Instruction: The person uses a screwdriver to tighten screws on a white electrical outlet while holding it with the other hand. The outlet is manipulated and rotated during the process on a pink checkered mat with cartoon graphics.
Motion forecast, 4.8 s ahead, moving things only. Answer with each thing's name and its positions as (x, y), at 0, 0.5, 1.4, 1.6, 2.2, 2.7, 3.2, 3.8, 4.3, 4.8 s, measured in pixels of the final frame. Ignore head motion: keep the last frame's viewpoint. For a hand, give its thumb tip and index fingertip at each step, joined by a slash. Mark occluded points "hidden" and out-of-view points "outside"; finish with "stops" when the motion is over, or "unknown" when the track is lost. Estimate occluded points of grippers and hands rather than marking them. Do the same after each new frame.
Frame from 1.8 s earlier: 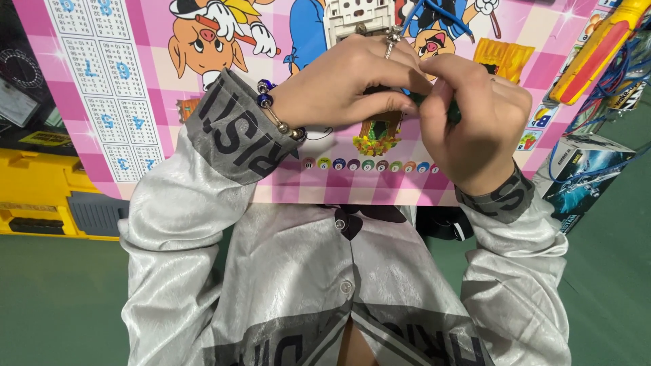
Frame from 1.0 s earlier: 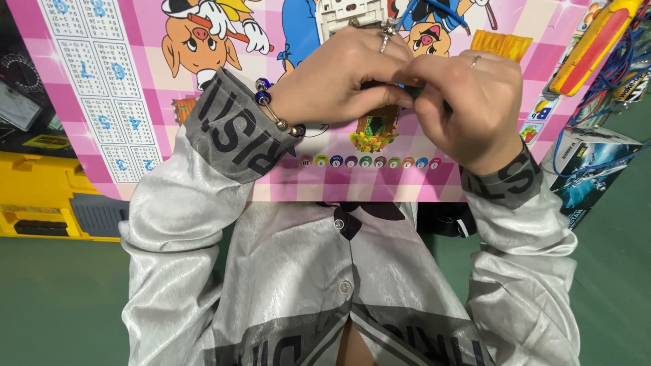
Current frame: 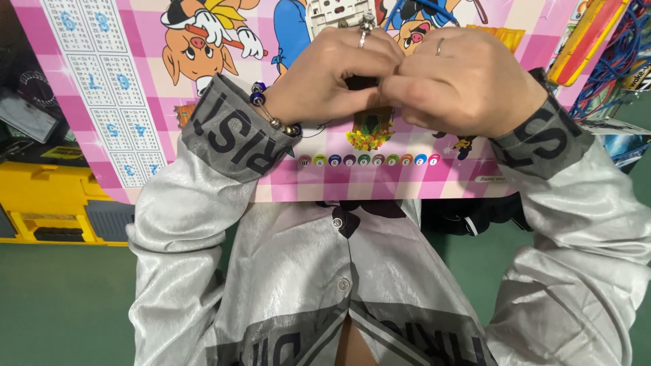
white electrical outlet with blue wire: (342, 26) (339, 30) (339, 29) (340, 30) (343, 28) (339, 27) (333, 55) (335, 104) stops
green-handled screwdriver: (411, 91) (416, 92) (403, 88) (406, 87) hidden hidden (476, 108) (486, 105) (428, 73) (417, 84)
left hand: (406, 93)/(390, 90) (397, 93)/(410, 87) (406, 101)/(416, 87) (407, 95)/(408, 86) (397, 71)/(394, 86) (396, 95)/(390, 88) (351, 132)/(369, 54) (353, 140)/(339, 80) (357, 135)/(339, 83) (362, 130)/(337, 84)
right hand: (396, 103)/(384, 87) (428, 66)/(402, 48) (419, 84)/(405, 53) (417, 83)/(395, 64) (406, 108)/(387, 80) (391, 121)/(378, 90) (507, 91)/(501, 92) (506, 103)/(496, 99) (469, 46)/(434, 62) (476, 52)/(435, 91)

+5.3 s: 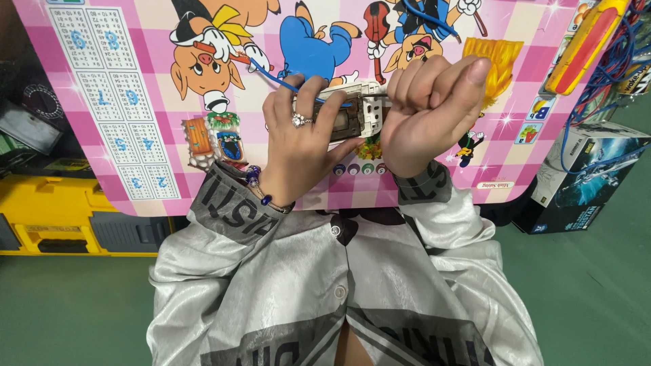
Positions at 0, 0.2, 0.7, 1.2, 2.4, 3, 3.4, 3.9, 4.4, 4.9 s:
white electrical outlet with blue wire: (341, 114) (341, 115) (338, 115) (341, 113) (341, 117) (332, 113) (342, 116) (350, 98) stops
green-handled screwdriver: (422, 94) (423, 92) (402, 111) (401, 103) (390, 108) (414, 94) (430, 85) (449, 73) (442, 72) (429, 78)
left hand: (364, 137)/(340, 94) (368, 134)/(340, 94) (364, 134)/(340, 94) (366, 136)/(340, 94) (363, 135)/(338, 94) (360, 135)/(335, 89) (362, 141)/(341, 98) (365, 135)/(353, 77) stops
right hand: (479, 70)/(436, 102) (488, 67)/(444, 97) (436, 109)/(403, 126) (428, 79)/(402, 112) (392, 97)/(393, 123) (350, 150)/(381, 145) (503, 62)/(455, 76) (514, 38)/(472, 75) (503, 38)/(459, 76) (486, 51)/(446, 89)

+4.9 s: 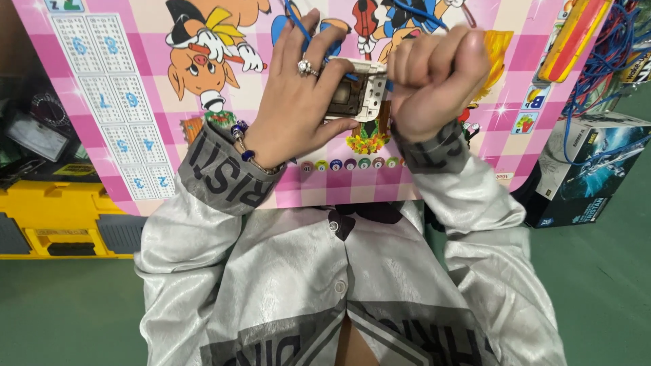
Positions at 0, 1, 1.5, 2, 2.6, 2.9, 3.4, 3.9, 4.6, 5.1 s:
green-handled screwdriver: (421, 66) (413, 58) (436, 50) (434, 55) (396, 66) (387, 69) (408, 60) (428, 52) (419, 51) (419, 54)
left hand: (363, 127)/(347, 70) (364, 129)/(347, 71) (362, 130)/(346, 73) (363, 130)/(346, 73) (362, 127)/(343, 72) (367, 127)/(341, 70) (357, 115)/(343, 70) (361, 131)/(346, 74) stops
right hand: (475, 35)/(438, 77) (426, 38)/(439, 67) (495, 2)/(456, 49) (489, 12)/(450, 54) (418, 33)/(409, 78) (387, 45)/(396, 81) (356, 87)/(372, 103) outside/(448, 44) (462, 6)/(435, 52) (462, 12)/(431, 56)

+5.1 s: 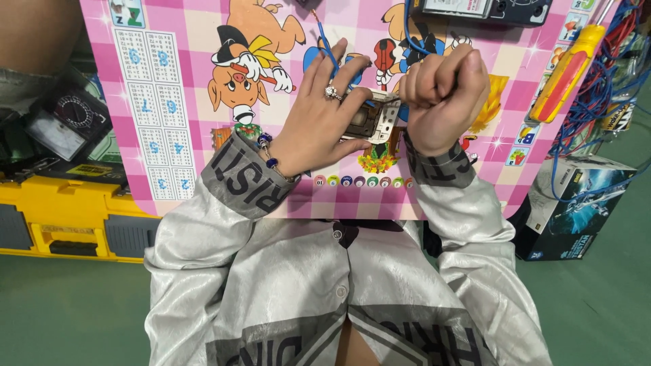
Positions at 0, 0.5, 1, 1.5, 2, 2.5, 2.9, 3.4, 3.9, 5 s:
green-handled screwdriver: (433, 87) (433, 88) (424, 95) (418, 99) (419, 96) (420, 97) (410, 102) (448, 83) (444, 103) (439, 102)
right hand: (472, 58)/(443, 90) (473, 57)/(445, 90) (453, 76)/(430, 105) (433, 90)/(426, 116) (440, 83)/(427, 115) (432, 87)/(435, 111) (419, 111)/(429, 121) (455, 95)/(458, 99) (482, 93)/(461, 116) (468, 98)/(451, 120)

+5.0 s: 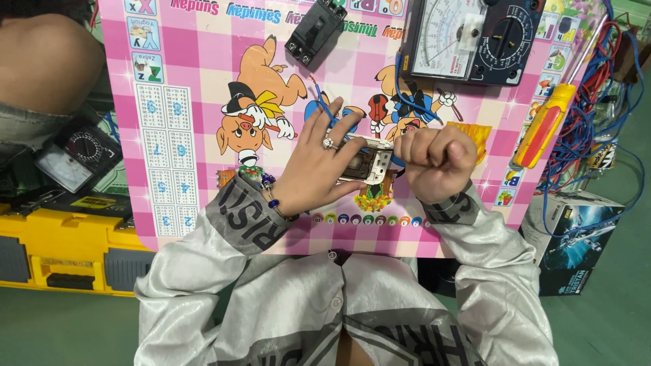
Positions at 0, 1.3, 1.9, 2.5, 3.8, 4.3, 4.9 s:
green-handled screwdriver: (425, 149) (404, 159) (447, 131) (434, 138) (409, 142) (428, 138) (420, 140)
right hand: (450, 147)/(437, 165) (396, 175)/(402, 189) (483, 95)/(475, 129) (467, 117)/(451, 142) (411, 130)/(416, 151) (455, 109)/(445, 139) (437, 121)/(430, 148)

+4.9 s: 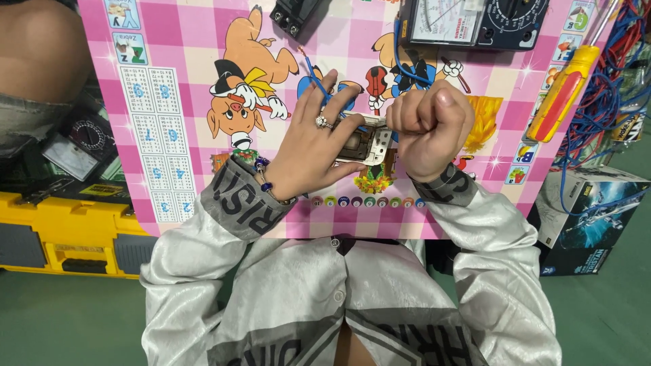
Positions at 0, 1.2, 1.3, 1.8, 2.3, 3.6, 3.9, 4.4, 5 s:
green-handled screwdriver: (419, 116) (410, 128) (419, 126) (460, 141) (443, 128) (399, 131) (407, 130) (464, 108) (453, 113)
right hand: (437, 94)/(430, 124) (413, 120)/(413, 146) (432, 106)/(403, 127) (500, 133)/(473, 144) (479, 111)/(456, 130) (407, 121)/(410, 148) (426, 122)/(419, 150) (517, 83)/(481, 117) (488, 87)/(465, 119)

